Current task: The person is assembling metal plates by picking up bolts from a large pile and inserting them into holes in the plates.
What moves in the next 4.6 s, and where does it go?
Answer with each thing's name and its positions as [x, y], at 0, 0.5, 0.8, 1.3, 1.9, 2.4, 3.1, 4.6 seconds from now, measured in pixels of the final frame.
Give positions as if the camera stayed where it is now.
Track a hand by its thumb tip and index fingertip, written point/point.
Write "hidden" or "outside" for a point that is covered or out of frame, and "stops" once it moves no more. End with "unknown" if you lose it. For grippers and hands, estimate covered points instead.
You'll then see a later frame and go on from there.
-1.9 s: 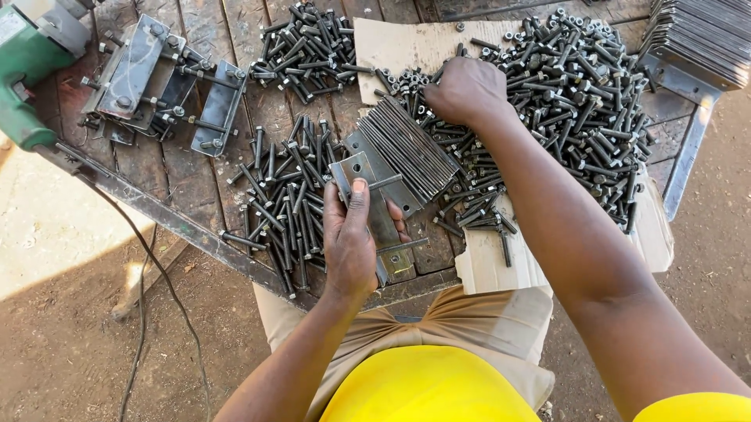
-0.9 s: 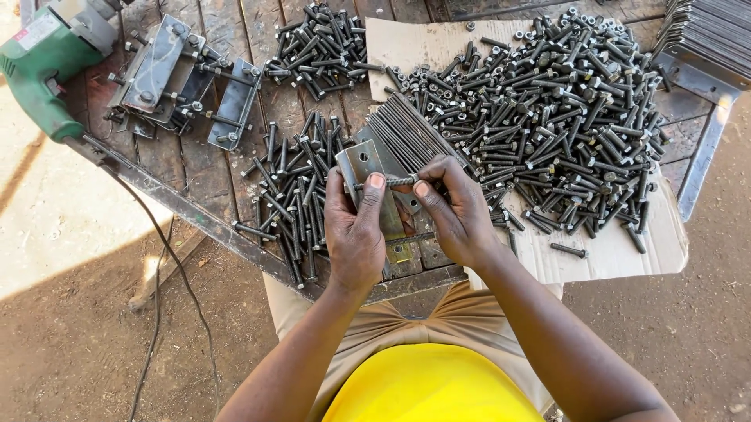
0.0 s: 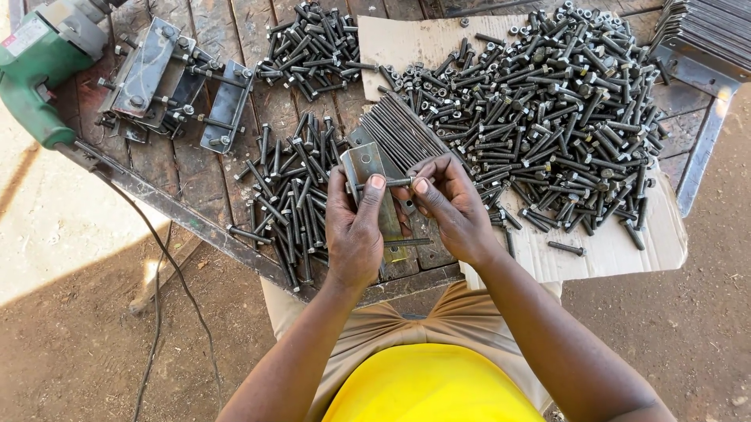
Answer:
steel angle bracket with bolts: [375, 205] [378, 206] [382, 207] [374, 203] [371, 194] [373, 191] [357, 192] [362, 187]
small hex nut: [412, 182] [418, 184] [425, 193] [419, 191] [411, 179] [405, 174] [374, 147] [397, 156]
small hex nut: hidden hidden hidden hidden hidden hidden [414, 202] [411, 219]
left hand: [377, 178]/[378, 174] [382, 177]/[385, 165] [395, 188]/[394, 177] [378, 177]/[385, 162] [373, 167]/[380, 158] [379, 164]/[383, 154] [390, 210]/[358, 161] [396, 224]/[370, 141]
right hand: [421, 181]/[422, 179] [424, 178]/[409, 180] [430, 174]/[421, 206] [425, 194]/[407, 182] [435, 181]/[423, 165] [420, 185]/[410, 154] [414, 215]/[409, 196] [411, 219]/[416, 216]

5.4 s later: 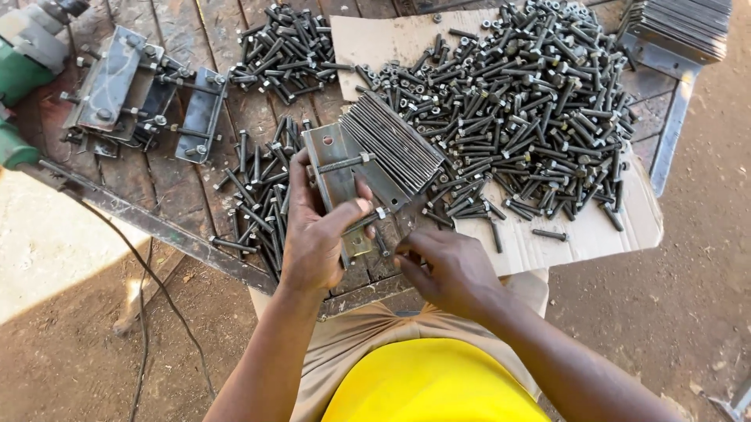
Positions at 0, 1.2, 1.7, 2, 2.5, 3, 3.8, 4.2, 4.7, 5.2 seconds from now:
steel angle bracket with bolts: [340, 191] [394, 223] [408, 213] [406, 220] [406, 221] [407, 217] [372, 199] [383, 204] [378, 220] [366, 220]
dark hex bolt: [496, 236] [511, 233] [453, 196] [440, 209] [442, 216] [432, 211] [352, 164] [377, 170] [362, 176] [349, 172]
dark hex bolt: hidden hidden hidden hidden hidden hidden [411, 248] [399, 258] hidden hidden
left hand: [366, 207]/[332, 146] [396, 224]/[377, 187] [405, 235]/[401, 195] [402, 243]/[403, 196] [409, 235]/[405, 201] [401, 229]/[403, 200] [365, 182]/[350, 177] [381, 196]/[367, 188] [354, 195]/[361, 195] [354, 189]/[351, 196]
right hand: [397, 259]/[402, 257] [501, 214]/[500, 210] [445, 194]/[441, 180] [425, 206]/[423, 196] [434, 198]/[429, 194] [428, 223]/[431, 212] [426, 256]/[417, 238] [393, 267]/[411, 236] [400, 73]/[393, 66] [388, 85]/[394, 75]

